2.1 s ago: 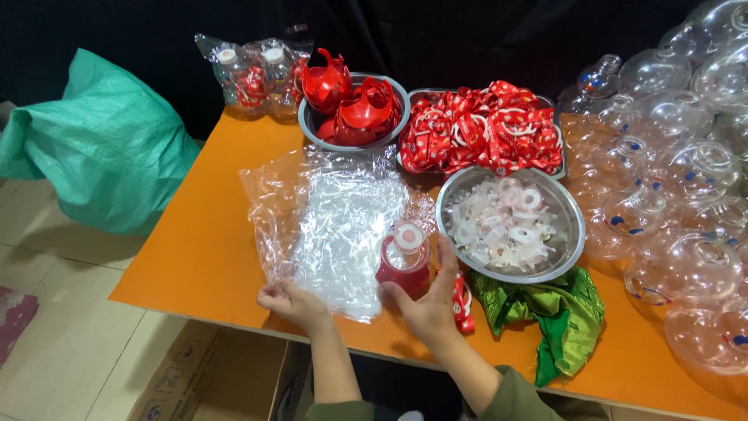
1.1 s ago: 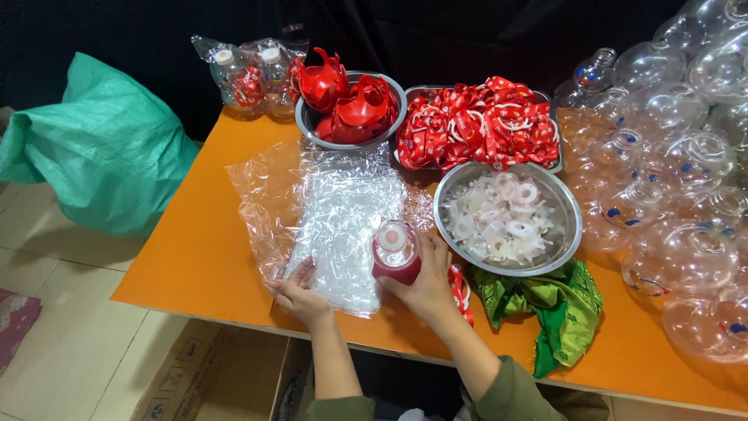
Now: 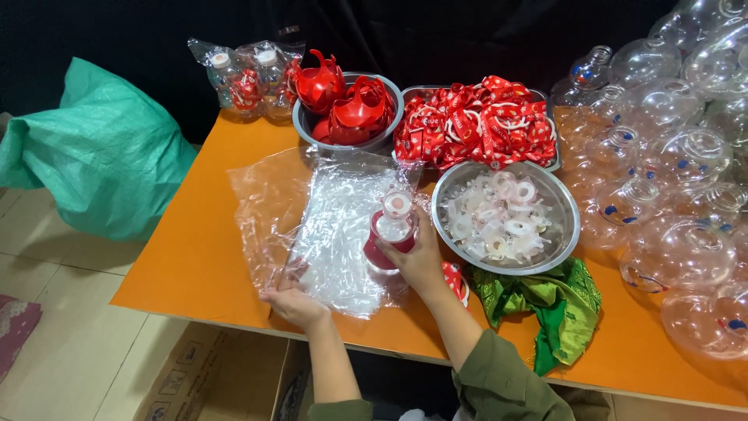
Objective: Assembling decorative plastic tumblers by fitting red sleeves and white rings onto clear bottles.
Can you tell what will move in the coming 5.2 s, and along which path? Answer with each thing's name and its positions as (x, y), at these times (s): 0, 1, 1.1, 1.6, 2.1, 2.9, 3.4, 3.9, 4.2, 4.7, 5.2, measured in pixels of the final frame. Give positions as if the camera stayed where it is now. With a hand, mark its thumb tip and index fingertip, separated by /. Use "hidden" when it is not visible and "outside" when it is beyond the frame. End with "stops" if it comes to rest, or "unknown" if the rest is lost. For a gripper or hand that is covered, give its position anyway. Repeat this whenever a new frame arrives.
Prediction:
clear plastic bag: (275, 222) (265, 273) (278, 276) (399, 285) (390, 285) (385, 286) (382, 284) (386, 277) (382, 278) (378, 285) (369, 290)
left hand: (261, 295)/(276, 268) (301, 312)/(297, 298) (327, 328)/(331, 317) (448, 360)/(418, 299) (315, 305)/(327, 293) (318, 305)/(329, 298) (313, 312)/(321, 302) (317, 306)/(327, 299) (323, 312)/(308, 308) (489, 341)/(467, 306) (468, 319)/(444, 291)
right hand: (376, 246)/(410, 208) (401, 256)/(430, 217) (435, 272)/(445, 241) (483, 273)/(477, 272) (496, 271)/(487, 276) (502, 266)/(496, 266) (475, 277)/(467, 279) (484, 270)/(475, 260) (482, 266)/(468, 261) (479, 262)/(459, 260) (454, 284)/(432, 276)

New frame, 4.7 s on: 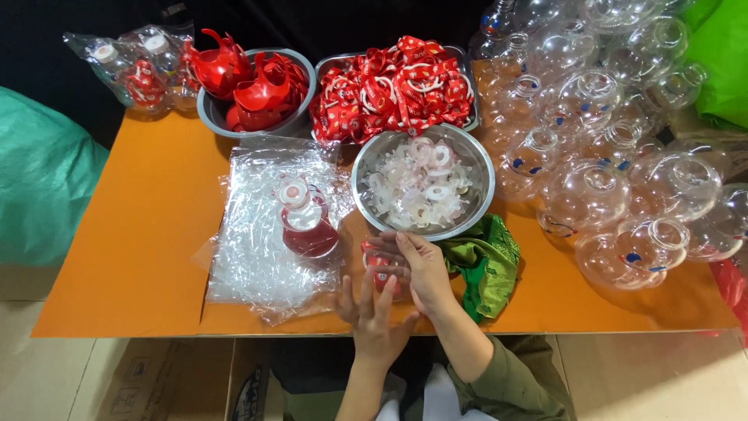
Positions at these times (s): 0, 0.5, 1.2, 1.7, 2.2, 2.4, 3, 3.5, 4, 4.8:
clear bottle with red sleeve and white cap: (305, 221) (305, 221) (305, 221) (304, 224) (328, 232) (333, 235) (375, 228) (426, 215) (441, 209) (447, 209)
clear plastic bag: (298, 275) (292, 281) (220, 271) (214, 261) (206, 259) (207, 261) (221, 252) (323, 214) (347, 199) (349, 199)
left hand: (419, 310)/(393, 280) (401, 292)/(370, 269) (266, 319)/(253, 298) (256, 295)/(240, 276) (267, 265)/(251, 243) (282, 253)/(270, 231) (287, 253)/(283, 230) (336, 243)/(340, 219) (352, 232)/(357, 208) (355, 227)/(339, 212)
right hand: (398, 235)/(380, 236) (376, 261)/(357, 256) (362, 219)/(356, 206) (279, 229)/(304, 180) (338, 243)/(337, 208) (339, 252)/(344, 218) (380, 238)/(410, 211) (477, 243)/(505, 212) (495, 243)/(529, 211) (497, 243)/(532, 211)

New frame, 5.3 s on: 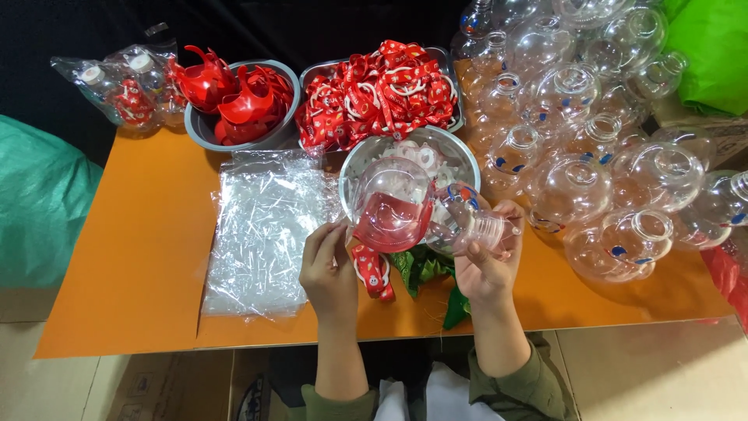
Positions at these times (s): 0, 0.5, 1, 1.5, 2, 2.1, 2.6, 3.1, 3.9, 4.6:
clear bottle with red sleeve and white cap: (423, 212) (419, 228) (423, 221) (408, 232) (402, 238) (399, 239) (391, 252) (386, 257) (398, 237) (358, 254)
clear plastic bag: (333, 205) (334, 199) (333, 193) (323, 197) (332, 197) (332, 196) (327, 199) (324, 189) (352, 180) (347, 240)
left hand: (342, 233)/(346, 225) (362, 231)/(336, 215) (365, 238)/(328, 211) (352, 255)/(349, 215) (355, 241)/(366, 218) (351, 232)/(352, 212) (345, 209)/(344, 208) (354, 210)/(356, 207) (388, 272)/(382, 264) (294, 271)/(327, 229)
right hand: (466, 242)/(500, 209) (471, 258)/(497, 216) (472, 260)/(506, 224) (430, 266)/(465, 245) (408, 275)/(433, 260) (407, 279)/(429, 264) (406, 297)/(412, 275) (392, 301)/(404, 295) (421, 291)/(442, 273) (393, 286)/(415, 265)

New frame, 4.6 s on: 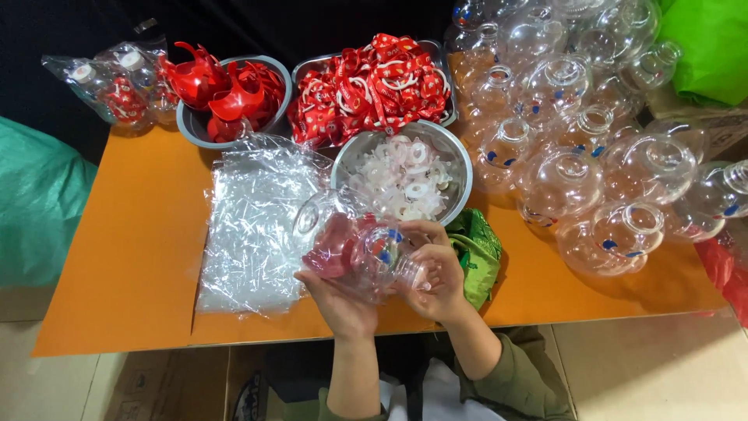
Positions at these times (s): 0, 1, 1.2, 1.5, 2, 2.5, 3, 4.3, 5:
clear bottle with red sleeve and white cap: (356, 248) (364, 225) (356, 240) (350, 240) (352, 244) (320, 237) (311, 235) (296, 240) (296, 240)
clear plastic bag: (345, 234) (386, 237) (381, 245) (380, 248) (361, 253) (331, 237) (324, 235) (315, 235) (315, 235)
folded red patterned lanyard: (376, 275) (376, 275) (376, 275) (376, 275) (376, 275) (376, 275) (376, 275) (371, 254) (375, 249)
left hand: (291, 265)/(326, 223) (363, 297)/(359, 241) (311, 286)/(332, 233) (339, 272)/(344, 230) (341, 264)/(375, 235) (323, 278)/(349, 267) (345, 274)/(354, 267) (379, 282)/(372, 268) (386, 286)/(380, 267)
right hand: (391, 280)/(414, 258) (402, 262)/(431, 236) (381, 292)/(417, 249) (389, 274)/(408, 254) (367, 260)/(364, 236) (330, 243)/(302, 215) (307, 225)/(291, 207) (382, 263)/(383, 250) (378, 255)/(387, 258)

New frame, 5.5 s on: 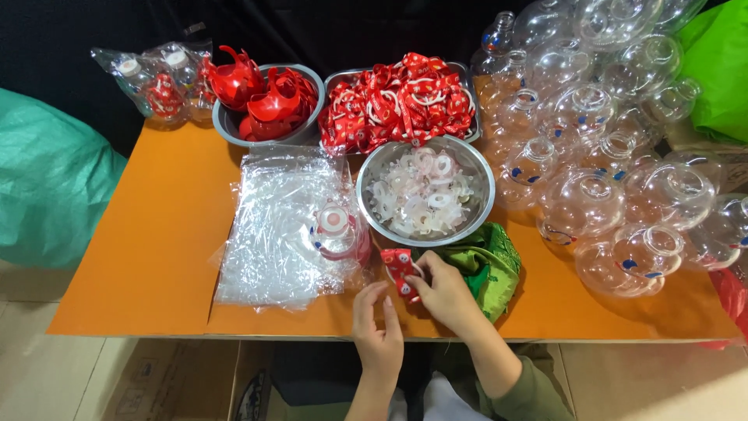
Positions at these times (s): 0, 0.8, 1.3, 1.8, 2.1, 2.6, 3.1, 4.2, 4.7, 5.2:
clear bottle with red sleeve and white cap: (337, 233) (337, 233) (337, 233) (337, 233) (337, 233) (337, 233) (337, 233) (337, 233) (337, 233) (363, 241)
clear plastic bag: (339, 236) (339, 236) (339, 236) (346, 242) (354, 243) (364, 250) (364, 245) (355, 238) (363, 235) (373, 242)
folded red patterned lanyard: (401, 272) (397, 294) (410, 244) (329, 195) (337, 210) (357, 244) (369, 253) (369, 248) (370, 256) (388, 260)
left hand: (386, 299)/(387, 287) (388, 294)/(375, 282) (320, 288)/(297, 278) (354, 282)/(317, 271) (384, 290)/(330, 277) (410, 295)/(352, 278) (417, 293)/(368, 276) (383, 267)/(351, 235) (332, 235)/(330, 246) (373, 267)/(351, 235)
right hand: (408, 277)/(417, 279) (403, 319)/(395, 282) (428, 258)/(430, 243) (352, 199)/(343, 173) (352, 205)/(337, 194) (375, 240)/(367, 242) (388, 225)/(377, 239) (369, 238)/(373, 237) (386, 288)/(372, 251) (405, 254)/(409, 250)

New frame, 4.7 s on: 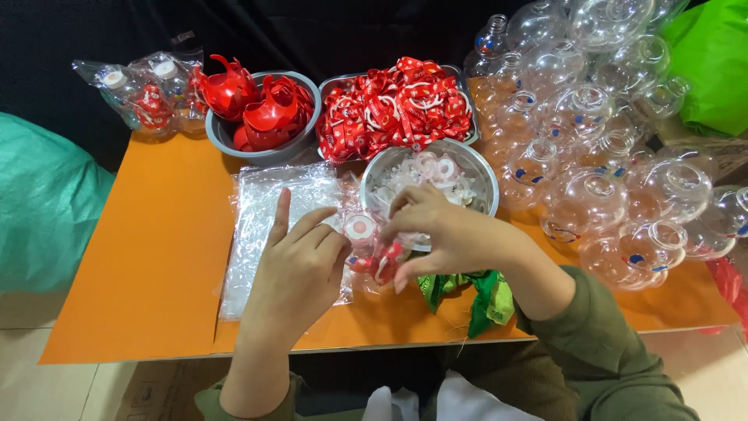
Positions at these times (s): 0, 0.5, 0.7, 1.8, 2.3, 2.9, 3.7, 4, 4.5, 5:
clear bottle with red sleeve and white cap: (365, 241) (380, 248) (384, 254) (390, 272) (402, 286) (404, 284) (400, 282) (397, 281) (395, 281) (396, 269)
clear plastic bag: (372, 241) (382, 248) (385, 252) (388, 267) (402, 279) (400, 281) (397, 282) (397, 281) (397, 283) (398, 276)
folded red patterned lanyard: (381, 262) (399, 264) (405, 267) (418, 268) (431, 284) (428, 292) (430, 289) (429, 283) (429, 280) (431, 274)
left hand: (342, 243)/(340, 254) (385, 273)/(361, 242) (371, 278)/(353, 228) (332, 250)/(340, 246) (371, 287)/(371, 250) (388, 302)/(378, 258) (382, 310)/(372, 252) (360, 292)/(361, 255) (350, 278)/(355, 264) (335, 267)/(346, 266)
right hand: (401, 293)/(382, 257) (416, 257)/(420, 253) (424, 262)/(419, 235) (444, 235)/(424, 230) (458, 240)/(436, 238) (420, 278)/(420, 258) (426, 271)/(425, 261) (441, 259)/(430, 254) (454, 261)/(443, 244) (465, 242)/(451, 243)

